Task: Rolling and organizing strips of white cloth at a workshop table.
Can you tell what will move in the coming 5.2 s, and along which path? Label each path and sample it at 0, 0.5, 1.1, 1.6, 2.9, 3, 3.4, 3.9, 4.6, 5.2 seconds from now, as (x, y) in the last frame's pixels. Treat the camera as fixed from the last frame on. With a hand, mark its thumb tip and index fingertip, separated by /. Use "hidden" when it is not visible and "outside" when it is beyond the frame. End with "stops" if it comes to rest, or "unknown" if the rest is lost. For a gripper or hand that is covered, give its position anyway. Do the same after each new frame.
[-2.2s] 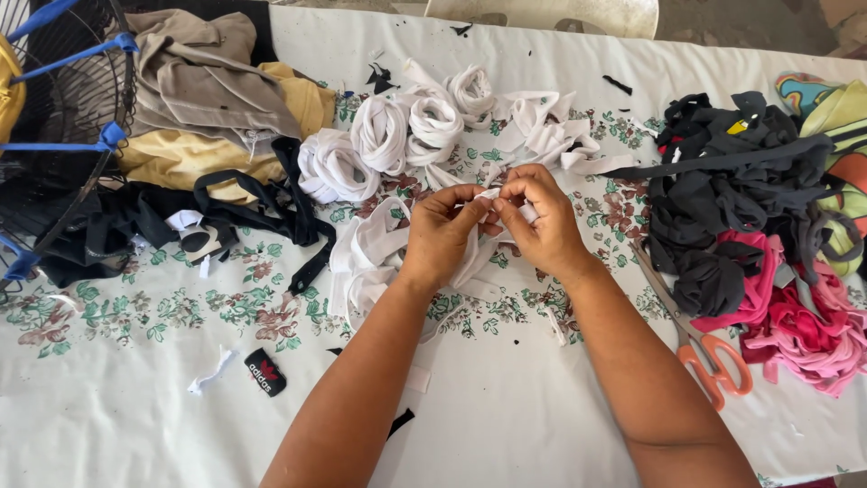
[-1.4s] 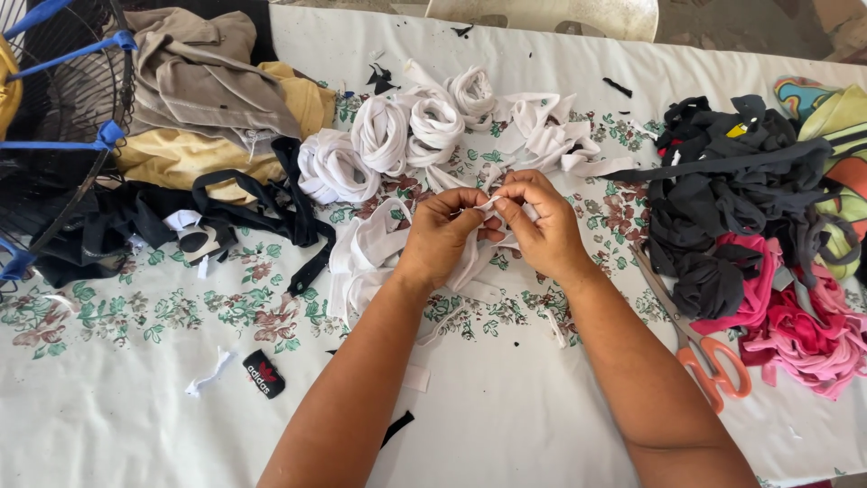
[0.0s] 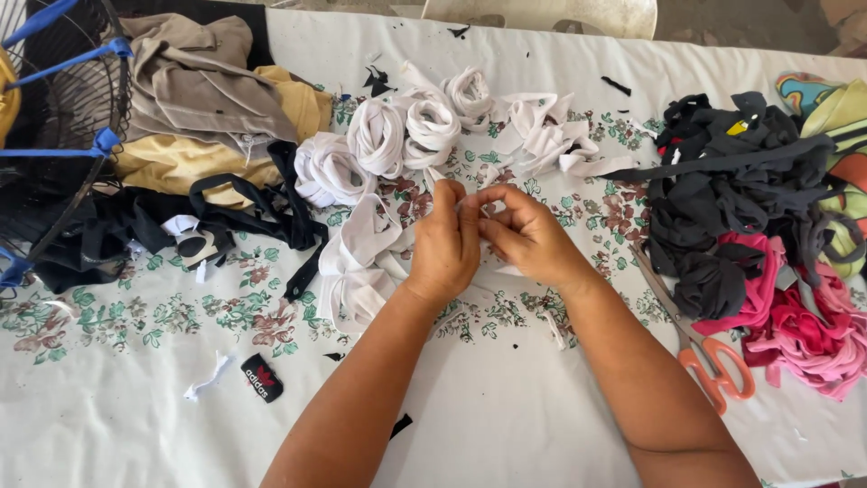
long white cloth strip: (484, 224) (493, 207) (509, 213) (507, 210) (482, 231) (482, 231) (487, 233) (494, 242) (494, 242) (497, 253)
left hand: (470, 199)/(462, 200) (439, 182)/(428, 183) (476, 220)/(467, 215) (471, 213)/(460, 213) (479, 199)/(486, 195) (477, 199)/(484, 194) (482, 203)/(490, 197) stops
right hand: (482, 225)/(470, 207) (550, 194)/(529, 189) (571, 165)/(560, 156) (576, 170)/(565, 168) (492, 207)/(490, 192) (493, 208)/(488, 195) (496, 206)/(496, 189) (497, 201)/(495, 194) (497, 203)/(499, 201) (493, 201)/(488, 204)

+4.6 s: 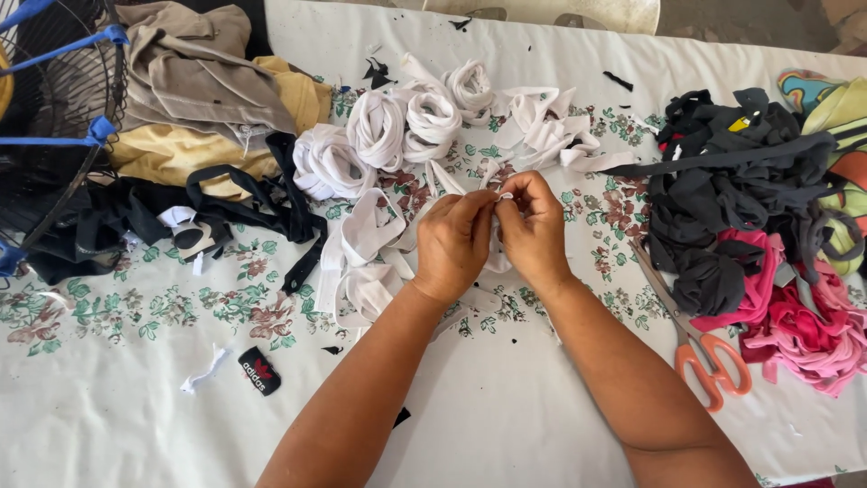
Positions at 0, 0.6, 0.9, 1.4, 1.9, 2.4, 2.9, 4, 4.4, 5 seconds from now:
long white cloth strip: (497, 237) (499, 249) (503, 235) (496, 236) (483, 227) (472, 236) (477, 236) (504, 248) (491, 221) (537, 233)
left hand: (488, 206)/(493, 195) (484, 204)/(492, 188) (496, 209)/(498, 199) (489, 204)/(485, 190) (473, 194)/(473, 191) (469, 192)/(473, 194) (478, 196)/(483, 196) (483, 191)/(482, 194) (404, 166)/(415, 167) (510, 226)/(511, 179)
right hand: (500, 199)/(503, 196) (496, 197)/(491, 199) (507, 193)/(507, 188) (498, 200)/(498, 189) (491, 200)/(499, 193) (487, 204)/(491, 195) (490, 203)/(495, 196) (493, 202)/(495, 193) (497, 224)/(496, 218) (530, 212)/(530, 206)

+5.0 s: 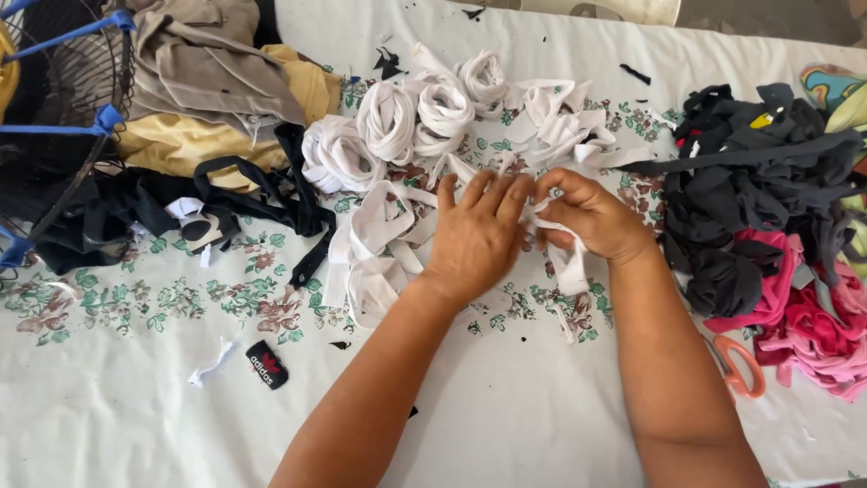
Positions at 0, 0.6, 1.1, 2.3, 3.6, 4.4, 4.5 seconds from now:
long white cloth strip: (549, 230) (506, 181) (524, 210) (500, 187) (482, 187) (492, 183) (494, 184)
left hand: (521, 224)/(524, 176) (392, 155)/(392, 143) (507, 210)/(516, 187) (489, 188)/(487, 185) (472, 187)/(476, 167) (484, 190)/(487, 190) (487, 193)/(489, 188)
right hand: (541, 209)/(541, 203) (574, 178)/(573, 172) (529, 203)/(527, 199) (507, 198)/(517, 188) (482, 218)/(489, 208) (499, 193)/(504, 179) (501, 193)/(506, 181)

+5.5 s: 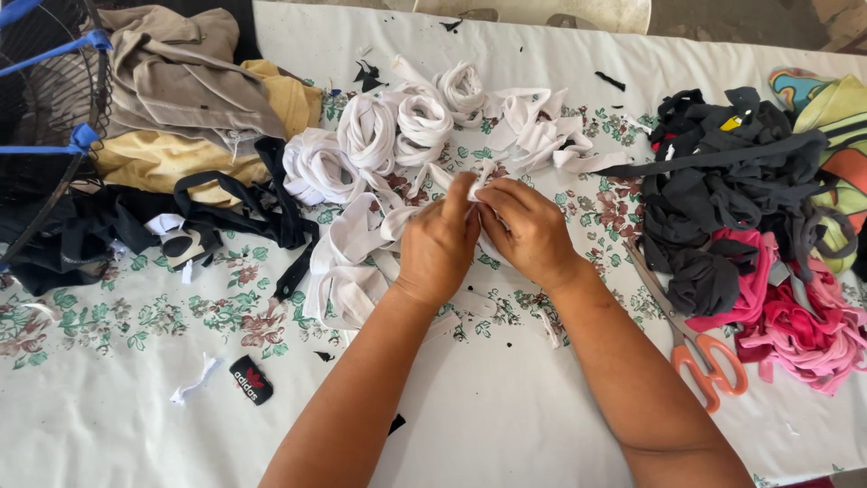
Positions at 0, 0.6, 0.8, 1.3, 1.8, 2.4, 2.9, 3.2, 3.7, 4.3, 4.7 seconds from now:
long white cloth strip: (475, 194) (491, 213) (485, 205) (490, 211) (478, 202) (483, 196) (486, 195) (488, 210) (486, 209) (510, 222) (511, 205)
left hand: (472, 212)/(464, 173) (482, 204)/(471, 173) (477, 207)/(473, 198) (484, 210)/(482, 201) (467, 190)/(463, 195) (472, 199)/(473, 189) (476, 199)/(481, 194) (475, 205)/(481, 196) (486, 213)/(475, 184) (503, 221)/(487, 201) (505, 224)/(494, 209)
right hand: (484, 206)/(482, 190) (511, 188)/(505, 191) (492, 198)/(491, 199) (498, 191)/(495, 201) (497, 195)/(498, 197) (488, 200)/(486, 188) (495, 198)/(496, 193) (500, 205)/(495, 196) (503, 190)/(499, 193) (529, 172)/(503, 186) (539, 137)/(541, 161)

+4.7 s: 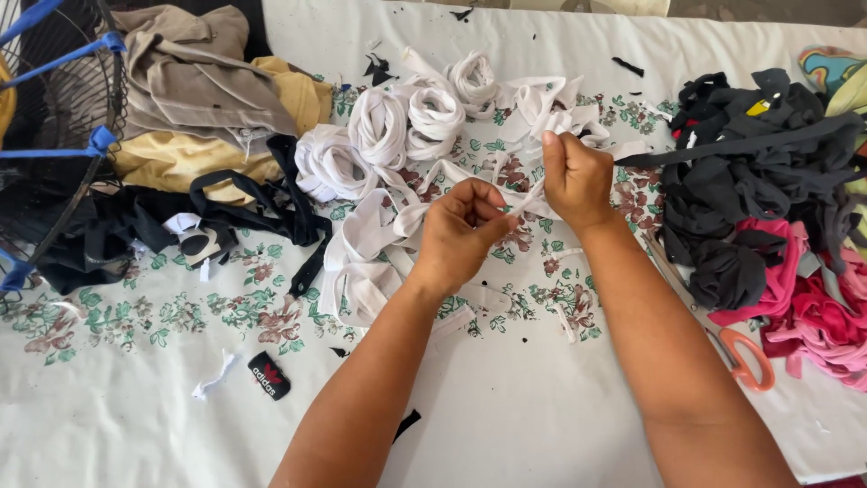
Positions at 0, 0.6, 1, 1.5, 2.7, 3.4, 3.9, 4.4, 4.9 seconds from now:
long white cloth strip: (522, 202) (502, 199) (500, 207) (517, 186) (572, 223) (575, 220) (539, 190) (509, 182) (483, 165)
left hand: (515, 221)/(503, 206) (486, 217)/(470, 170) (500, 221)/(493, 212) (426, 191)/(421, 206) (560, 229)/(541, 280) (554, 227)/(537, 280) (487, 178)/(479, 216) (520, 210)/(471, 144) (395, 152)/(424, 151)
right hand: (550, 131)/(552, 157) (528, 151)/(533, 175) (510, 190)/(526, 205) (626, 93)/(603, 127) (627, 94)/(608, 130) (632, 85)/(610, 121) (665, 93)/(637, 124) (529, 137)/(538, 182) (569, 139)/(561, 164)

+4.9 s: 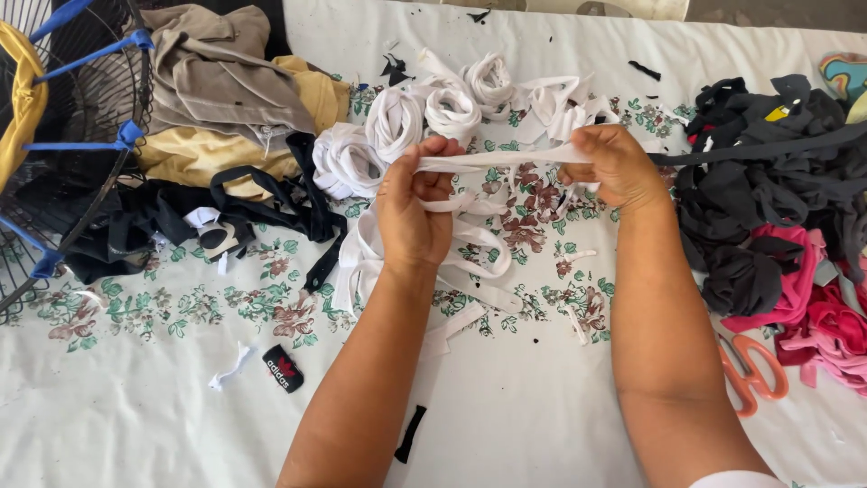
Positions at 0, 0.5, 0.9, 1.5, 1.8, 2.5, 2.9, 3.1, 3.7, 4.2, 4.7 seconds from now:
long white cloth strip: (494, 160) (530, 186) (578, 206) (583, 208) (586, 208) (582, 223) (549, 211) (493, 171) (484, 190) (470, 221) (474, 221)
left hand: (408, 147)/(437, 146) (461, 174)/(457, 208) (561, 238)/(549, 269) (580, 262)/(554, 321) (567, 264)/(549, 323) (543, 255)/(529, 325) (482, 213)/(496, 264) (439, 168)/(452, 167) (486, 162)/(511, 173) (468, 143)/(474, 156) (459, 152)/(466, 171)
right hand: (582, 134)/(573, 160) (629, 92)/(616, 107) (660, 110)/(647, 125) (662, 82)/(654, 97) (675, 85)/(660, 100) (681, 84)/(663, 95) (655, 73)/(639, 81) (595, 87)/(604, 73) (483, 206)/(475, 237) (474, 230)/(471, 261) (482, 225)/(496, 252)

